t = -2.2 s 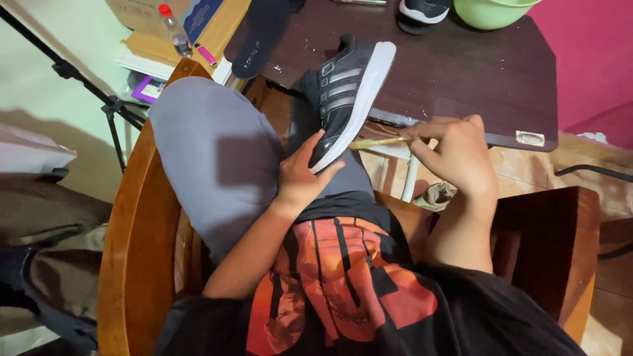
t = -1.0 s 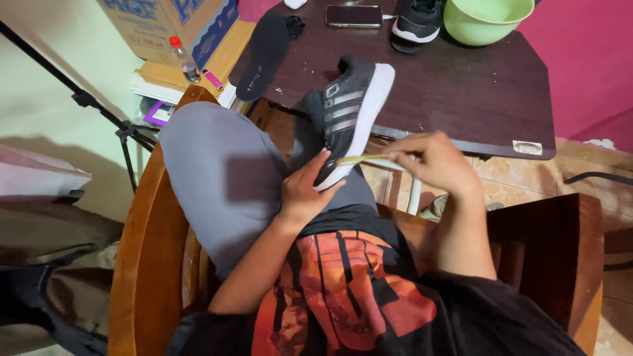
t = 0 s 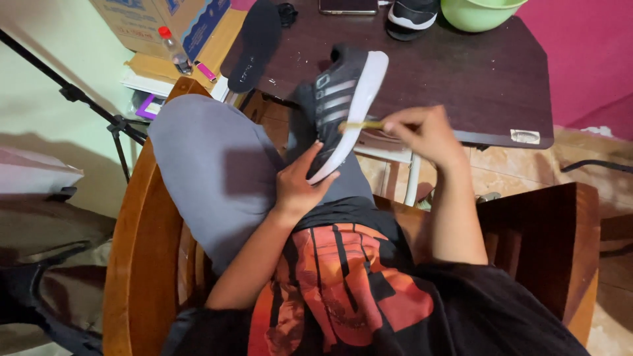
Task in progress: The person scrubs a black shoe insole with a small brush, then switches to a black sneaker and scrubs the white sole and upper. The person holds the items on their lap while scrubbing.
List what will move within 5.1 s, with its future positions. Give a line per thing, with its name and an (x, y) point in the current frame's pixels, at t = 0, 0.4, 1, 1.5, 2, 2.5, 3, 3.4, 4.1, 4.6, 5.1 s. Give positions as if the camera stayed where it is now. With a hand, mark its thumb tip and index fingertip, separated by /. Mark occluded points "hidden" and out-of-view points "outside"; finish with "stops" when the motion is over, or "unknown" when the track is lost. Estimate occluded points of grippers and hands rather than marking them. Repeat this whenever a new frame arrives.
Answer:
black sneaker with white sole: (344, 107) (346, 106) (350, 110) (352, 112) (367, 139) (375, 138) (382, 140) stops
yellowish toothbrush: (379, 125) (370, 138) (400, 117) (398, 122) (429, 139) (444, 128) (429, 154) (463, 119) (463, 122) (455, 134) (459, 118)
left hand: (337, 172)/(323, 145) (335, 170)/(322, 144) (338, 174)/(327, 149) (334, 176)/(325, 151) (342, 203)/(333, 173) (345, 205)/(339, 176) (340, 203)/(343, 179) (341, 201)/(345, 181) stops
right hand: (391, 128)/(385, 126) (382, 135)/(377, 134) (405, 119)/(403, 116) (412, 114)/(408, 109) (450, 152)/(451, 147) (460, 153)/(443, 138) (455, 159)/(436, 149) (478, 136)/(468, 124) (479, 137)/(469, 120) (477, 143)/(465, 125) (472, 142)/(458, 126)

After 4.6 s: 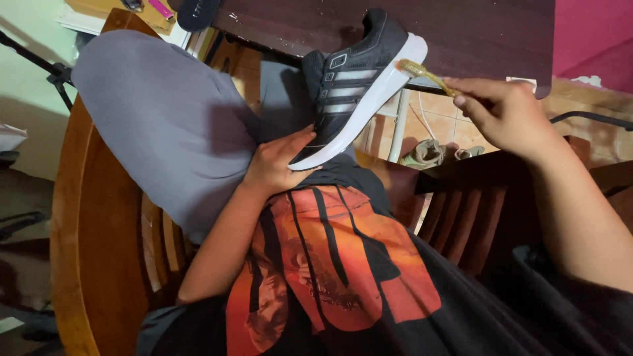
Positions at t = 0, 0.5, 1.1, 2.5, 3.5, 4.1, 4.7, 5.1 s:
yellowish toothbrush: (441, 84) (447, 64) (453, 64) (450, 62) (440, 70) (463, 51) (429, 66) (420, 89)
right hand: (465, 95)/(453, 73) (460, 93)/(445, 73) (470, 89)/(460, 73) (478, 81)/(462, 56) (476, 85)/(455, 62) (483, 87)/(463, 62) (447, 90)/(435, 71) (447, 108)/(430, 94)

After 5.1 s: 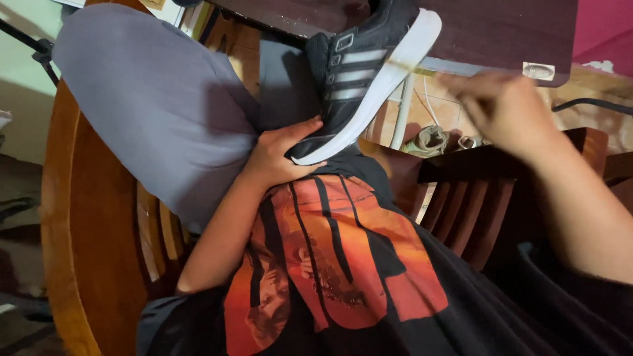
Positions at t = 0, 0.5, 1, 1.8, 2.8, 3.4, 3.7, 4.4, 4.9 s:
black sneaker with white sole: (364, 75) (360, 71) (373, 79) (383, 87) (385, 90) (380, 89) (383, 101) (382, 92) (374, 82)
yellowish toothbrush: (433, 75) (428, 76) (460, 56) (447, 83) (480, 62) (446, 75) (465, 77) (482, 72) (503, 35)
left hand: (323, 160)/(318, 121) (323, 154)/(310, 115) (323, 149)/(324, 128) (318, 148)/(341, 143) (325, 152)/(346, 151) (317, 152)/(335, 143) (322, 163)/(333, 141) (326, 158)/(320, 122) (321, 150)/(300, 118)
right hand: (461, 96)/(444, 81) (460, 90)/(442, 68) (486, 72)/(478, 53) (491, 72)/(466, 67) (512, 60)/(495, 49) (474, 66)/(456, 63) (492, 66)/(478, 68) (512, 66)/(504, 70) (523, 61)/(502, 51)

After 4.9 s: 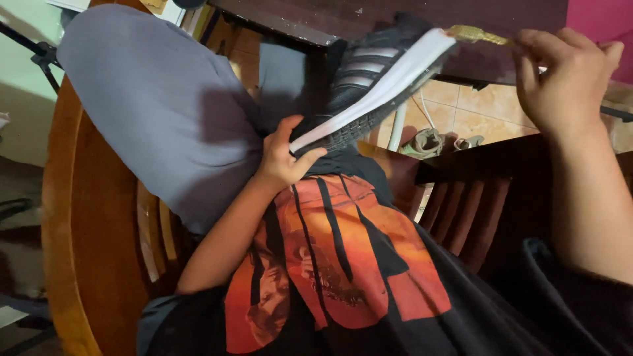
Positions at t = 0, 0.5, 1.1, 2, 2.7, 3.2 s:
black sneaker with white sole: (374, 85) (362, 74) (368, 80) (387, 83) stops
yellowish toothbrush: (498, 41) (449, 55) (448, 56) (422, 97) (414, 121) (421, 140)
left hand: (322, 152)/(302, 120) (325, 156)/(309, 124) (328, 161)/(321, 126) (351, 170)/(338, 135) (358, 177)/(354, 145) (344, 161)/(362, 148)
right hand: (518, 66)/(498, 56) (466, 71)/(452, 55) (471, 83)/(447, 66) (437, 100)/(425, 106) (434, 114)/(423, 119) (434, 152)/(429, 144)

